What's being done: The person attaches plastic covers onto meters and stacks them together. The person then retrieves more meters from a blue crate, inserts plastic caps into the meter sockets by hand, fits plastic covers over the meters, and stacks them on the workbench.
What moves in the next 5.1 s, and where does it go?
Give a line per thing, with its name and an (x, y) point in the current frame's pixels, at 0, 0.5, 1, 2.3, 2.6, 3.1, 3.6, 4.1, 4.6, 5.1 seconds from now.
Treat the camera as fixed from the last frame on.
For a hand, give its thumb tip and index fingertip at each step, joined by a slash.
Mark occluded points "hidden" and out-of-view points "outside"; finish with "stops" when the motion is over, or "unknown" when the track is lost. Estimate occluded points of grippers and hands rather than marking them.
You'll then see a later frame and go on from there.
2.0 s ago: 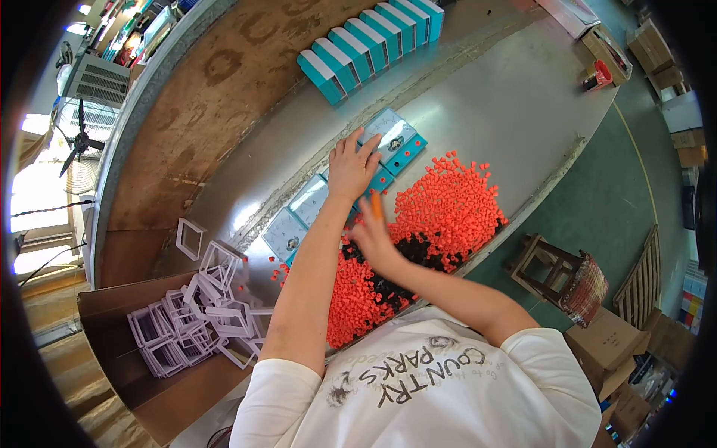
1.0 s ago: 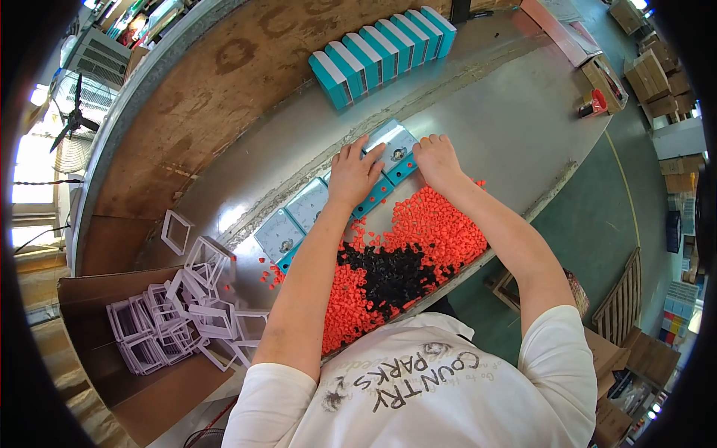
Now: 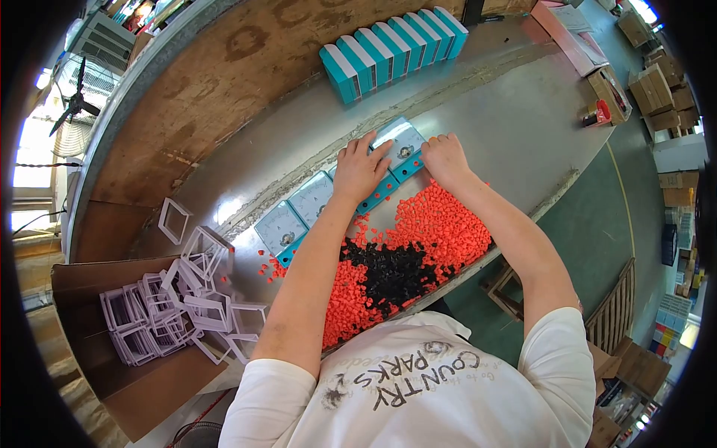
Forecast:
left hand: (386, 162)/(389, 144) (386, 162)/(389, 144) (386, 162)/(389, 144) (386, 162)/(389, 144) (386, 162)/(389, 144) (386, 162)/(389, 144) (386, 162)/(389, 144) (383, 161)/(387, 143) (301, 217)/(298, 200) (293, 236)/(286, 213)
right hand: (426, 156)/(430, 155) (416, 166)/(419, 164) (411, 165)/(417, 162) (430, 156)/(430, 154) (427, 158)/(431, 155) (419, 165)/(422, 162) (415, 167)/(419, 163) (403, 175)/(411, 171) unknown

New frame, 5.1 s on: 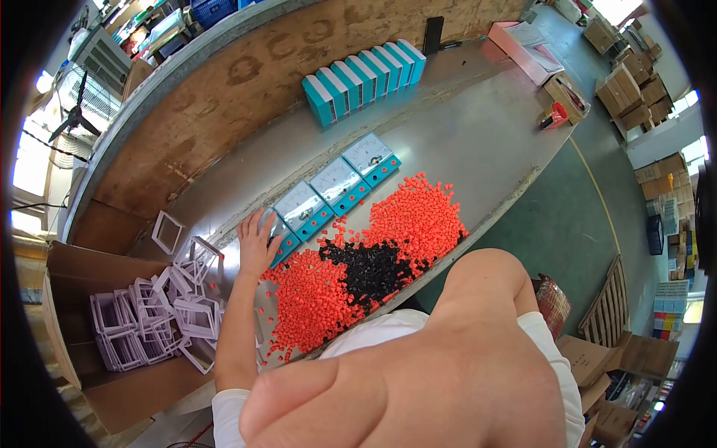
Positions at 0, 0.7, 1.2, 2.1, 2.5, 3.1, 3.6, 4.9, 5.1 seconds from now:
teal meter: (371, 159) (397, 118) (402, 126) stops
teal meter: (339, 185) (366, 147) (372, 146) stops
teal meter: (304, 211) (344, 172) (348, 170) (341, 170) stops
teal meter: (274, 237) (320, 204) (313, 204) (307, 201) stops
left hand: (279, 237)/(273, 216) (326, 192)/(321, 170) (339, 180)/(341, 166) (326, 187)/(328, 170) (325, 189)/(326, 173) (327, 190)/(324, 178) (331, 209)/(325, 207) (306, 226)/(305, 222) (310, 224)/(308, 218)
right hand: outside/(421, 428) (389, 131)/(366, 139) (345, 202)/(348, 192) (344, 202)/(349, 190) (316, 226)/(322, 210) (310, 243)/(308, 240) (375, 166)/(374, 162) (357, 178)/(363, 172) (337, 195)/(338, 189)

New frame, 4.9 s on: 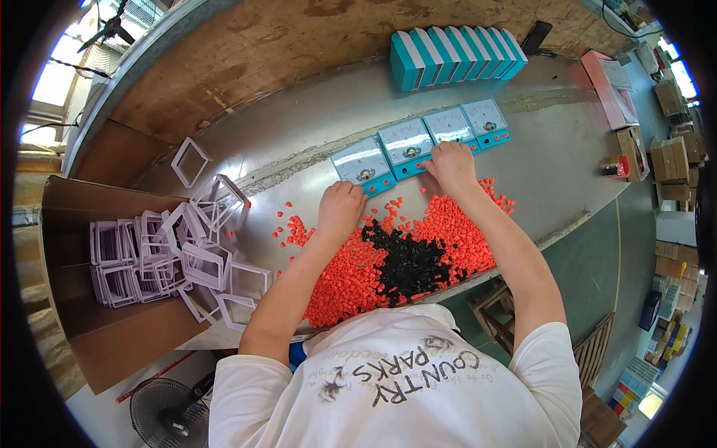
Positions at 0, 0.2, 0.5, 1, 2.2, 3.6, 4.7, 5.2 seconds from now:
teal meter: (486, 122) (486, 122) (486, 122) (486, 122) (484, 121) hidden (444, 145) (444, 145)
teal meter: (450, 131) (450, 131) (450, 131) (450, 131) (448, 136) (399, 161) stops
teal meter: (408, 147) (408, 147) (408, 147) (408, 147) (406, 150) (349, 166) stops
teal meter: (363, 167) (363, 167) (363, 167) (363, 167) (361, 168) (312, 195) stops
white plastic meter cover: hidden hidden hidden hidden hidden (423, 101) (444, 145) (446, 143)
white plastic meter cover: hidden hidden hidden hidden hidden (343, 107) (391, 153) (380, 151)
white plastic meter cover: hidden hidden hidden hidden hidden (276, 129) (280, 132) (319, 170)
bunch of white plastic covers: (201, 242) (201, 242) (201, 242) (197, 247) (274, 140) (250, 150) stops
left hand: (359, 201)/(359, 196) (364, 200)/(364, 193) (307, 214)/(303, 205) (227, 262)/(191, 242) (285, 154)/(279, 142) (337, 127)/(335, 126) (272, 109)/(276, 100) (293, 171)/(284, 149)
right hand: (428, 164)/(436, 160) (404, 178)/(407, 173) (374, 187)/(376, 185) (388, 183)/(389, 177) (457, 137)/(482, 114) (430, 134)/(434, 136) (426, 131)/(421, 123) (384, 131)/(377, 113)

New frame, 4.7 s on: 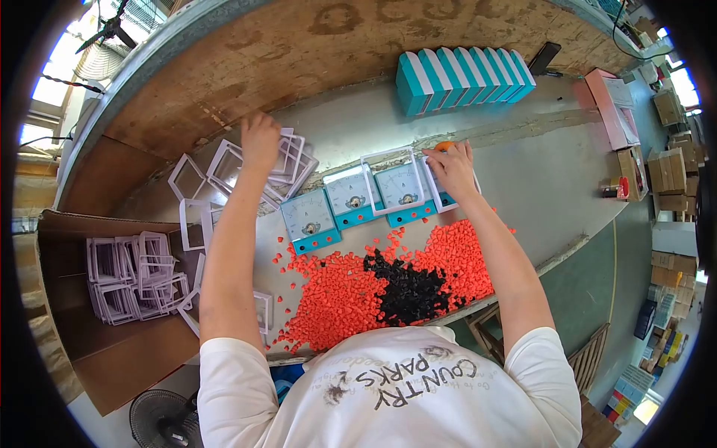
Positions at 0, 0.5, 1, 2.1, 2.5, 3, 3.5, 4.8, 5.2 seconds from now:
teal meter: (450, 184) (450, 184) (450, 184) (450, 184) (450, 184) (450, 184) (474, 166) (485, 147) (460, 162)
teal meter: (403, 194) (403, 194) (403, 194) (403, 194) (403, 194) (403, 194) (428, 179) (431, 160) (431, 159)
teal meter: (352, 198) (352, 198) (352, 198) (352, 198) (352, 198) (352, 198) (352, 198) (352, 198) (409, 156)
teal meter: (310, 221) (310, 221) (310, 221) (310, 221) (310, 221) (310, 221) (333, 195) (377, 157) (375, 158)
white plastic meter cover: (450, 178) (452, 177) (452, 177) (452, 177) (452, 177) (452, 177) (473, 163) (486, 146) (467, 162)
white plastic meter cover: (394, 181) (385, 183) (403, 193) (407, 190) (407, 190) (407, 190) (428, 176) (436, 158) (436, 159)
white plastic meter cover: (281, 156) (322, 199) (334, 198) (352, 200) (353, 197) (359, 194) (381, 180) (381, 180) (417, 155)
white plastic meter cover: hidden (278, 174) (276, 173) (260, 193) (286, 235) (309, 222) (331, 194) (390, 160) (389, 161)
left hand: (273, 132)/(277, 122) (295, 202)/(285, 178) (275, 170)/(275, 163) (282, 227)/(276, 224) (322, 267)/(315, 260) (317, 229)/(286, 211) (332, 204)/(304, 181) (395, 157)/(372, 143) (385, 137)/(369, 127)
right hand: (431, 161)/(426, 152) (389, 161)/(382, 142) (399, 172)/(395, 165) (325, 189)/(335, 158) (297, 206)/(295, 200) (319, 198)/(318, 176) (436, 177)/(458, 152) (463, 166)/(488, 141) (473, 131)/(468, 125)

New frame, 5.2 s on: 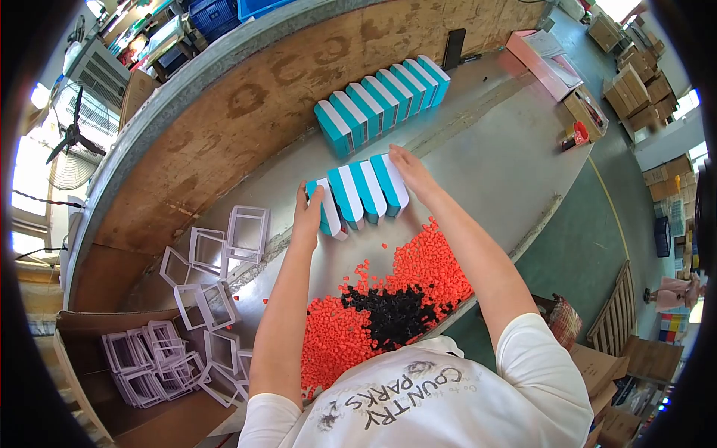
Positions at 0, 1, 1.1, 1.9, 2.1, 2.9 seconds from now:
teal meter: (387, 185) (386, 169) (393, 173) (374, 181) stops
teal meter: (365, 192) (358, 176) (364, 178) (350, 184) stops
teal meter: (343, 196) (354, 185) (362, 185) (345, 191) (349, 192) (347, 196)
teal meter: (320, 207) (338, 194) (348, 193) (325, 194) (330, 196) (329, 202)
white plastic meter cover: (397, 181) (398, 167) (398, 161) (384, 173) stops
white plastic meter cover: (374, 188) (361, 184) (360, 164) (353, 176) stops
white plastic meter cover: (352, 193) (342, 193) (341, 170) (335, 183) stops
white plastic meter cover: (329, 206) (323, 202) (319, 175) (316, 188) stops
left hand: (318, 187)/(306, 182) (291, 191)/(301, 192) (289, 198)/(299, 196) (324, 207)/(301, 188) (325, 211)/(302, 186) (332, 220)/(304, 193)
right hand: (393, 151)/(390, 146) (397, 153)/(392, 167) (401, 162)/(395, 172) (373, 187)/(380, 168) (381, 190)/(376, 174) (373, 191)/(375, 175)

